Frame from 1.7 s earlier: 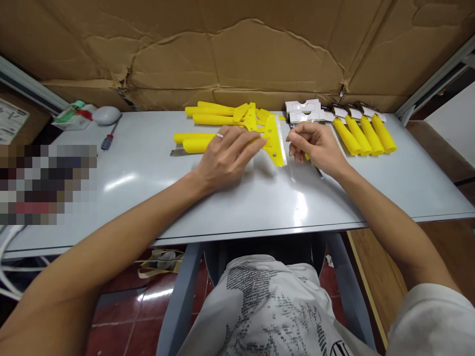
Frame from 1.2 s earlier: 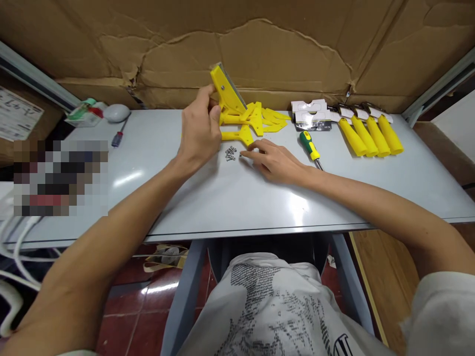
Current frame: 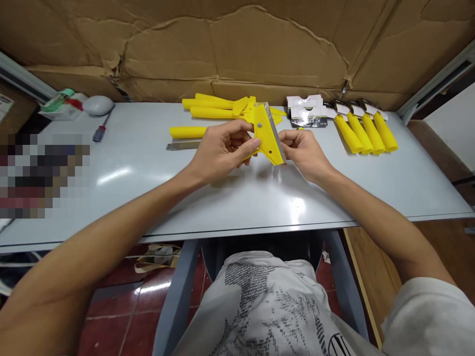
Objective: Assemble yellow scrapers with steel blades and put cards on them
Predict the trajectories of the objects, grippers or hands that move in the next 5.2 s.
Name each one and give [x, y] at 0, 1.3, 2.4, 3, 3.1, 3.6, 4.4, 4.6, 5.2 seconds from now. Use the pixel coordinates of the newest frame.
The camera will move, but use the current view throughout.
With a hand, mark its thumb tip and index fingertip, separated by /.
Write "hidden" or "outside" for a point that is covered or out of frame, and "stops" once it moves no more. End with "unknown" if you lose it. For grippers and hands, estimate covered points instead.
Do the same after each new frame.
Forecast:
yellow scraper with steel blade: [252, 141] [251, 139] [248, 135] [274, 164] [273, 164] [268, 165] [251, 172] [247, 175] [252, 171]
left hand: [266, 141]/[259, 140] [270, 145]/[252, 147] [267, 142]/[247, 143] [214, 150]/[204, 150] [221, 151]/[213, 152] [227, 153]/[228, 158] [255, 138]/[255, 145] [259, 142]/[259, 150] [261, 154]/[266, 152]
right hand: [264, 145]/[275, 152] [266, 141]/[274, 153] [263, 142]/[265, 149] [279, 127]/[283, 139] [279, 129]/[281, 139] [277, 132]/[282, 140] [260, 134]/[264, 149] [259, 138]/[261, 153] [262, 135]/[267, 150]

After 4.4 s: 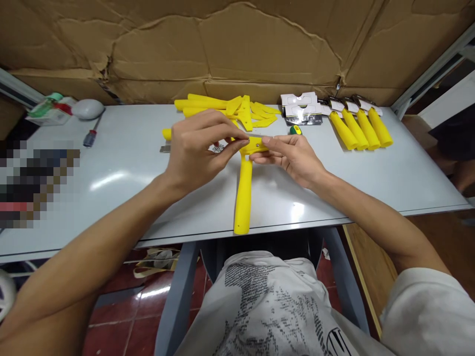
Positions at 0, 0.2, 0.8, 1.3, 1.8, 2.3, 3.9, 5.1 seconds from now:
yellow scraper with steel blade: [246, 172] [241, 174] [246, 171] [250, 163] [239, 158] [229, 155] [234, 146] [237, 157]
small metal screw: hidden [253, 145] [259, 142] [264, 138] [257, 140] hidden hidden hidden
left hand: [248, 138]/[249, 144] [253, 142]/[254, 149] [255, 153]/[261, 151] [242, 136]/[247, 120] [256, 136]/[251, 131] [266, 152]/[250, 154] [260, 154]/[241, 157] [256, 154]/[251, 165]
right hand: [253, 133]/[258, 148] [252, 137]/[255, 152] [254, 134]/[262, 149] [262, 132]/[266, 143] [259, 138]/[261, 145] [254, 159]/[252, 148] [254, 152]/[255, 148] [290, 137]/[290, 108]

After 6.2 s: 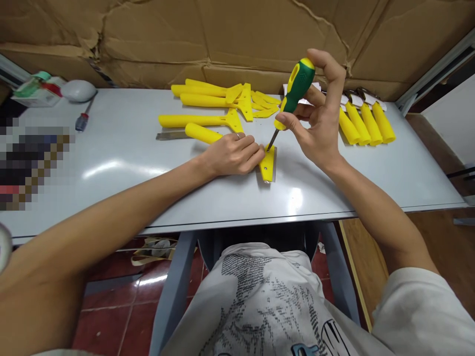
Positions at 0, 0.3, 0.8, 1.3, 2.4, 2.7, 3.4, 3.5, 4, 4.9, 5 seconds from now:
yellow scraper with steel blade: [237, 151] [240, 150] [238, 150] [238, 150] [238, 150] [238, 150] [238, 151] [239, 152] [242, 154] [250, 157] [253, 157]
green and yellow screwdriver: [291, 101] [280, 100] [283, 100] [286, 103] [290, 106] [291, 107] [288, 104] [309, 80] [322, 88] [316, 89] [316, 89]
left hand: [260, 146]/[256, 152] [261, 147]/[256, 154] [261, 146]/[256, 152] [261, 147]/[256, 154] [260, 148]/[256, 154] [260, 147]/[256, 153] [261, 152]/[262, 158] [261, 153]/[263, 158] [253, 149]/[273, 145] [264, 156]/[267, 149] [259, 143]/[260, 140]
right hand: [284, 118]/[302, 57] [282, 125]/[280, 55] [287, 108]/[287, 55] [302, 101]/[292, 58] [302, 101]/[296, 67] [299, 104]/[294, 68] [298, 108]/[295, 48] [318, 95]/[333, 18] [327, 67]/[350, 45] [313, 86]/[329, 59] [316, 85]/[329, 58]

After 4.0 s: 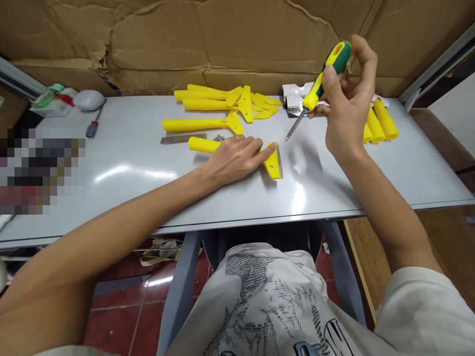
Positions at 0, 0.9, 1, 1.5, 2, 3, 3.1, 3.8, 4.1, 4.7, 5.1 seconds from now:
yellow scraper with steel blade: [243, 155] [251, 158] [253, 158] [251, 156] [251, 156] [253, 156] [253, 156] [259, 160] [262, 161] [261, 159] [256, 158]
green and yellow screwdriver: [319, 87] [314, 88] [314, 89] [314, 89] [309, 95] [293, 105] [294, 106] [290, 106] [293, 106] [302, 106] [304, 106]
left hand: [254, 150]/[273, 146] [265, 157]/[268, 150] [259, 144]/[260, 141] [202, 137]/[201, 128] [219, 133]/[209, 131] [258, 160]/[263, 155] [258, 160]/[263, 155] [267, 163]/[270, 155] [270, 162]/[271, 154] [269, 161]/[272, 155] [263, 159]/[266, 156]
right hand: [322, 66]/[345, 43] [310, 86]/[326, 59] [313, 85]/[326, 57] [315, 87]/[332, 59] [305, 92]/[328, 60] [286, 113]/[301, 67] [286, 114]/[303, 67] [283, 135]/[290, 72] unknown

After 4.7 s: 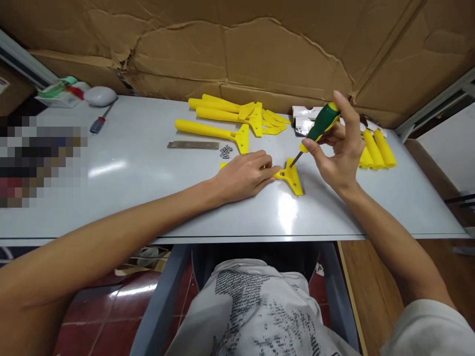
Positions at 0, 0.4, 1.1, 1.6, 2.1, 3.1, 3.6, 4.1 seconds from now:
right hand: [300, 147]/[332, 95] [305, 146]/[342, 92] [308, 151]/[335, 102] [306, 153]/[329, 107] [311, 154]/[345, 100] [313, 153]/[328, 106] [310, 150]/[329, 106] [310, 150]/[328, 101]

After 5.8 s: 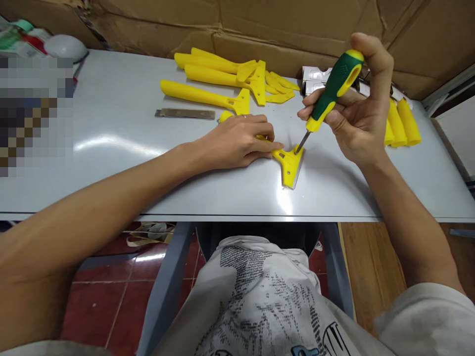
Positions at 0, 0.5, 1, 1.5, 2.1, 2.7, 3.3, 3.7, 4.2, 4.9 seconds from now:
yellow scraper with steel blade: [267, 145] [267, 145] [265, 147] [267, 151] [262, 120] [229, 81] [236, 38] [228, 31] [228, 36] [221, 29]
green and yellow screwdriver: [330, 97] [330, 97] [335, 94] [338, 90] [335, 121] [328, 141] stops
black and white packaging card: [317, 81] [317, 81] [317, 81] [317, 81] [317, 81] [322, 84] [351, 56] [309, 90] [325, 84] [323, 83]
left hand: [274, 153]/[281, 150] [274, 153]/[282, 151] [277, 156]/[280, 148] [277, 155]/[279, 148] [267, 125]/[271, 116] [242, 72]/[239, 81] [244, 5]/[240, 37] [233, 7]/[234, 17] outside/[231, 25] outside/[218, 15]
right hand: [322, 120]/[346, 42] [324, 122]/[349, 44] [322, 113]/[357, 47] [324, 102]/[352, 57] [322, 126]/[322, 89] [323, 109]/[307, 91] [329, 60]/[358, 52] [313, 86]/[330, 91] [335, 69]/[344, 85] [342, 72]/[344, 90]

